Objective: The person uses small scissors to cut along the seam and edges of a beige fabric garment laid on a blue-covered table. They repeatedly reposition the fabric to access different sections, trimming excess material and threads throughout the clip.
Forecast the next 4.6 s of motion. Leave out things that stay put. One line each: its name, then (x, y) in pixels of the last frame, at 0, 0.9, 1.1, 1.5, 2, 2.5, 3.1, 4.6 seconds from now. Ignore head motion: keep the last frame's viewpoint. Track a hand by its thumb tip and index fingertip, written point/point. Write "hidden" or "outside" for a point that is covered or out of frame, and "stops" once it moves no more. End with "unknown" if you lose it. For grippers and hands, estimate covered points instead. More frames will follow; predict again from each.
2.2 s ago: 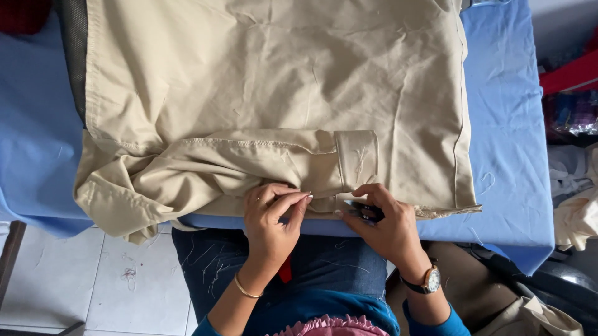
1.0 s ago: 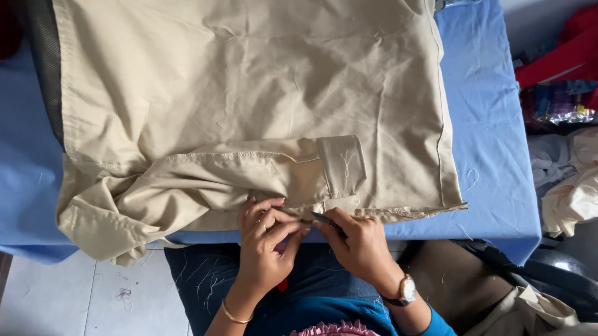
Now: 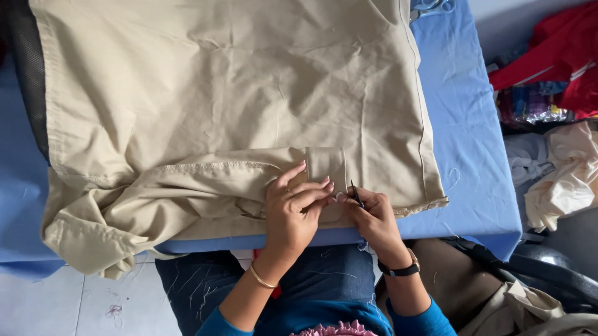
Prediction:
small black thread snips: (356, 195) (344, 219) (335, 220) (335, 221) (335, 221) (337, 222) (328, 222) (333, 217)
left hand: (336, 194)/(334, 191) (305, 205)/(306, 207) (303, 204)/(303, 206) (302, 204)/(302, 207) (302, 204)/(302, 208) (301, 205)/(301, 207) (303, 206)/(303, 211) (310, 212)/(324, 225)
right hand: (345, 198)/(337, 206) (333, 224)/(341, 223) (326, 224)/(335, 221) (326, 224)/(336, 222) (326, 224)/(335, 221) (327, 223)/(333, 222) (320, 224)/(329, 222) (324, 224)/(336, 221)

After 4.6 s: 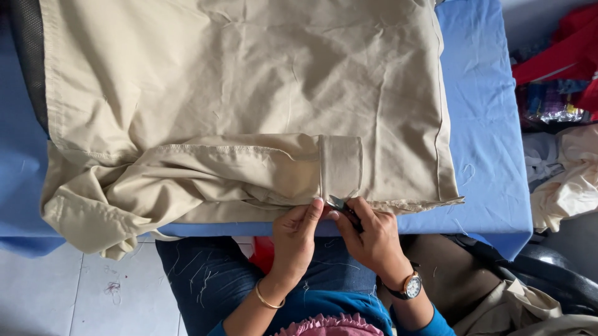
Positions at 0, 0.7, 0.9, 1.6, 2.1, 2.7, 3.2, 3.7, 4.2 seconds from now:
small black thread snips: (344, 208) (342, 212) (344, 214) (373, 243) (377, 169) (336, 114) (333, 114) (316, 127) (283, 136)
beige shirt: (246, 110) (246, 111) (248, 111) (248, 107) (251, 105) (257, 97) stops
left hand: (321, 202)/(334, 216) (317, 203)/(328, 215) (319, 204)/(332, 217) (311, 202)/(333, 199) (323, 185)/(328, 158) (279, 142)/(276, 135) (269, 131)/(268, 126) (255, 127)/(259, 125) (253, 132)/(256, 134)
right hand: (334, 215)/(346, 213) (331, 214)/(341, 211) (333, 218)/(344, 221) (346, 239)/(371, 248) (345, 169)/(344, 159) (317, 115)/(317, 119) (319, 117)/(318, 120) (298, 131)/(315, 112) (275, 144)/(283, 128)

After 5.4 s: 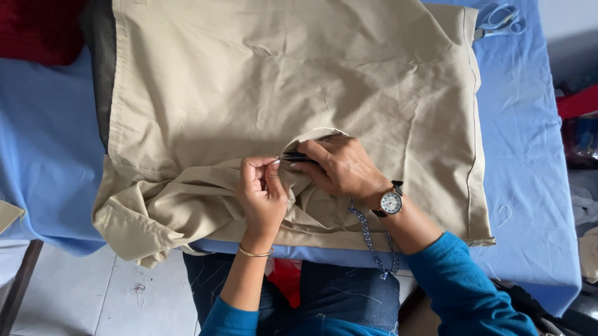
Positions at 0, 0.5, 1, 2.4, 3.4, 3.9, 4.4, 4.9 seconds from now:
small black thread snips: (298, 157) (298, 156) (299, 156) (315, 146) (340, 136) (341, 133) (341, 136) (336, 137)
left hand: (270, 160)/(271, 161) (273, 163)/(275, 165) (275, 159)/(278, 166) (267, 163)/(275, 170) (296, 186)/(273, 159) (299, 164)/(300, 162) (295, 168)/(298, 169) (288, 179)/(287, 156)
right hand: (292, 166)/(297, 151) (292, 165)/(296, 150) (291, 166)/(297, 152) (310, 154)/(305, 148) (313, 134)/(329, 154) (315, 133)/(334, 156) (318, 138)/(339, 160) (313, 135)/(321, 122)

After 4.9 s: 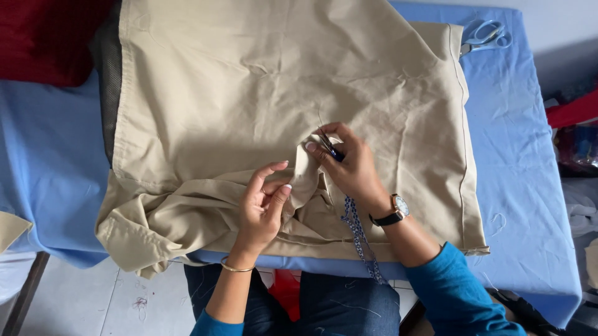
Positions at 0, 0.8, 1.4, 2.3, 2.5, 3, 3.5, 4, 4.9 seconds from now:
small black thread snips: (331, 147) (300, 190) (312, 172) (296, 176) (299, 184) (289, 172) (284, 172) stops
beige shirt: (286, 138) (280, 138) (273, 138) (274, 136) (276, 136) (272, 136) stops
left hand: (284, 188)/(283, 166) (264, 175)/(257, 177) (292, 192)/(268, 167) (267, 177)/(268, 167) (271, 176)/(275, 176) (273, 179)/(274, 177) (274, 178)/(276, 177) (272, 178)/(272, 177) (273, 178)/(271, 177)
right hand: (308, 146)/(316, 134) (284, 203)/(288, 186) (291, 181)/(283, 158) (292, 182)/(294, 169) (293, 190)/(294, 179) (285, 181)/(291, 167) (283, 181)/(288, 169) stops

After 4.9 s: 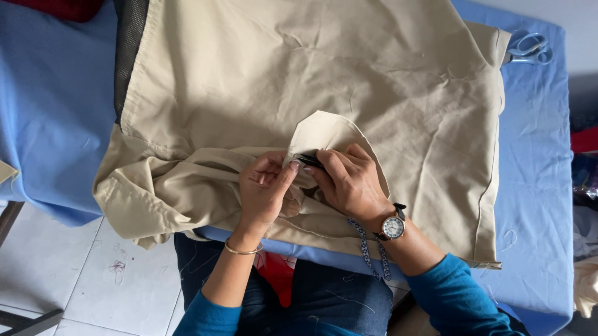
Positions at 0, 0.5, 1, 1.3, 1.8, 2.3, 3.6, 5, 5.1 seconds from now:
left hand: (298, 162)/(294, 161) (299, 162)/(295, 161) (299, 163)/(295, 162) (292, 159)/(293, 162) (296, 161)/(296, 161) (285, 164)/(294, 166) (288, 165)/(296, 170) (291, 167)/(300, 168) (292, 167)/(301, 168)

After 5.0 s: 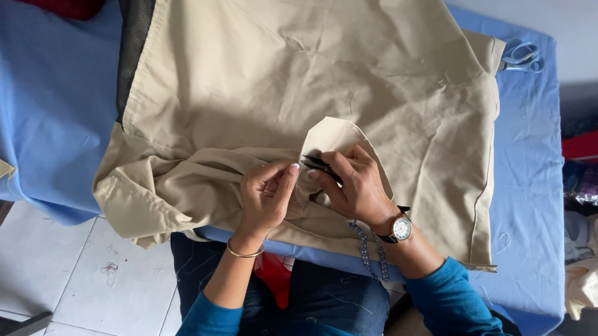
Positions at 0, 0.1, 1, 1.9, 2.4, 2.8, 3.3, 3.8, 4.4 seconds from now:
small black thread snips: (319, 164) (319, 165) (324, 179) (353, 149) (360, 142) (369, 144) (321, 173) stops
beige shirt: (303, 119) (303, 118) (304, 118) (312, 120) stops
left hand: (294, 168)/(302, 169) (294, 168)/(303, 169) (292, 168)/(301, 174) (278, 161)/(281, 163) (277, 201)/(278, 195) (302, 168)/(301, 161) (303, 166)/(309, 168) (298, 170)/(306, 172) (298, 173)/(305, 175)
right hand: (313, 173)/(319, 162) (312, 173)/(317, 162) (312, 186)/(315, 178) (330, 150)/(343, 154) (337, 142)/(345, 148) (355, 144)/(368, 128) (315, 182)/(318, 165) (318, 178)/(323, 166) (317, 179)/(322, 168)

